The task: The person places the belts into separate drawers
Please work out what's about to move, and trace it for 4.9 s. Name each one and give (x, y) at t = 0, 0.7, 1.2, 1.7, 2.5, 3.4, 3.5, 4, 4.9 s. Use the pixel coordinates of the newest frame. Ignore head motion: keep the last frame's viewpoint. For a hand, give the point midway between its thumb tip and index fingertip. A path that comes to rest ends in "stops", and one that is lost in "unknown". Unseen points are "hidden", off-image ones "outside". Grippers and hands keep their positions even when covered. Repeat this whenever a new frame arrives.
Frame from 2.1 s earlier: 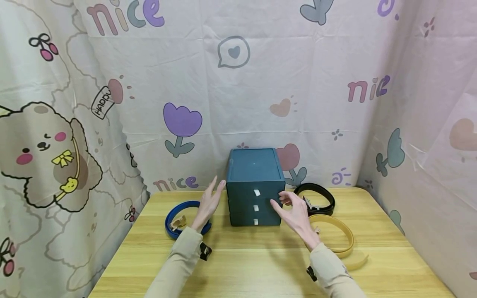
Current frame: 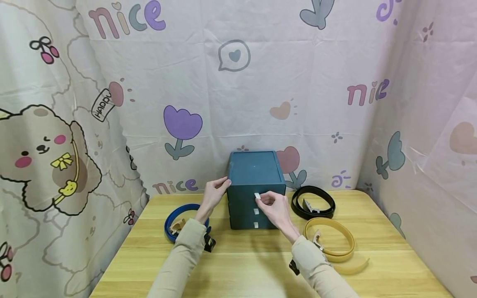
teal drawer with white pull tab: (256, 193) (257, 195) (257, 196) (257, 199) (258, 203) (258, 205) (258, 206) (258, 208) (259, 210)
right hand: (252, 202) (252, 206) (253, 209) (254, 213) (256, 222) (255, 228) (256, 230) (257, 233) (256, 238)

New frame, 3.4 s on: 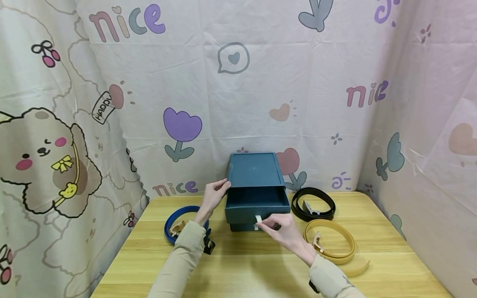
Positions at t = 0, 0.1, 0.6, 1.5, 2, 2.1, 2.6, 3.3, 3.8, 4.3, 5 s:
right hand: (254, 230) (255, 232) (256, 235) (255, 240) (255, 243) (255, 243) (255, 242) (272, 228) (297, 216) (308, 231) (324, 255)

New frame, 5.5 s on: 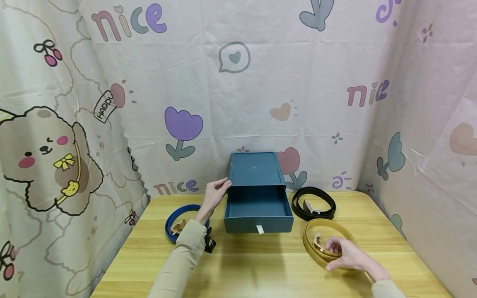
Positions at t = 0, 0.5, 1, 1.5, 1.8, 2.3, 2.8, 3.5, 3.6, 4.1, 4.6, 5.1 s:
coiled yellow belt: (329, 243) (328, 242) (328, 242) (328, 240) (329, 238) (328, 226) (324, 210) (317, 196) (315, 194) (298, 188) (275, 192) (262, 200)
right hand: (324, 262) (328, 264) (329, 264) (333, 259) (334, 254) (334, 241) (328, 225) (321, 210) (321, 208) (304, 202) (281, 204) (265, 210)

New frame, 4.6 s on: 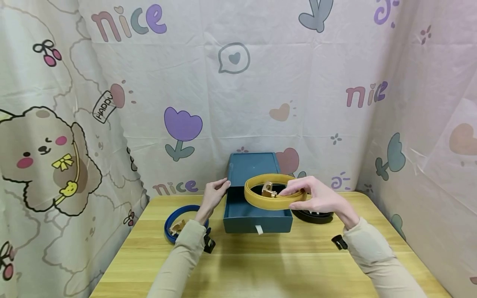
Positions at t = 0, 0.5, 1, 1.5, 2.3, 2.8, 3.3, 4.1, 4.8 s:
coiled yellow belt: (274, 191) (260, 199) (255, 202) stops
right hand: (281, 204) (264, 210) (261, 213) (259, 212) (259, 210) (260, 210) (259, 213) (261, 215) (260, 216)

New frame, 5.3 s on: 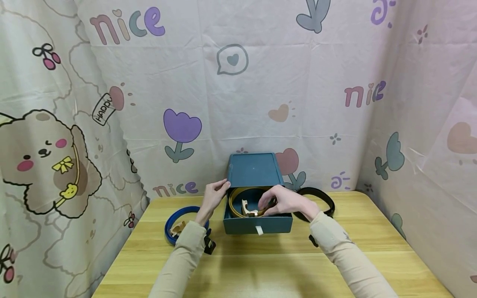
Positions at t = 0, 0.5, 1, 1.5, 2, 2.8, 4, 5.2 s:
teal drawer with white pull tab: (258, 219) (258, 219) (258, 219) (258, 219) (258, 219) (257, 218) (256, 215) (255, 208)
right hand: (257, 215) (256, 210) (259, 203) (267, 205) (264, 221) (254, 234) (252, 230) (251, 221)

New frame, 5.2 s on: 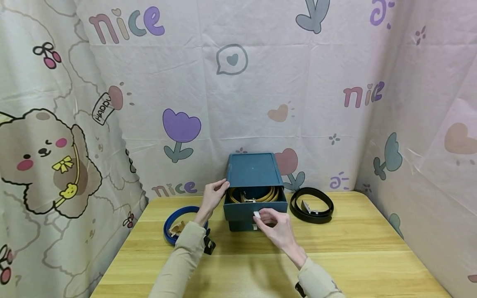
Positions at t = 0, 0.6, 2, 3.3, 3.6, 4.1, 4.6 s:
teal drawer with white pull tab: (256, 208) (256, 205) (255, 198) stops
right hand: (252, 220) (252, 216) (250, 207) (251, 201) (251, 201) (251, 201) (255, 209)

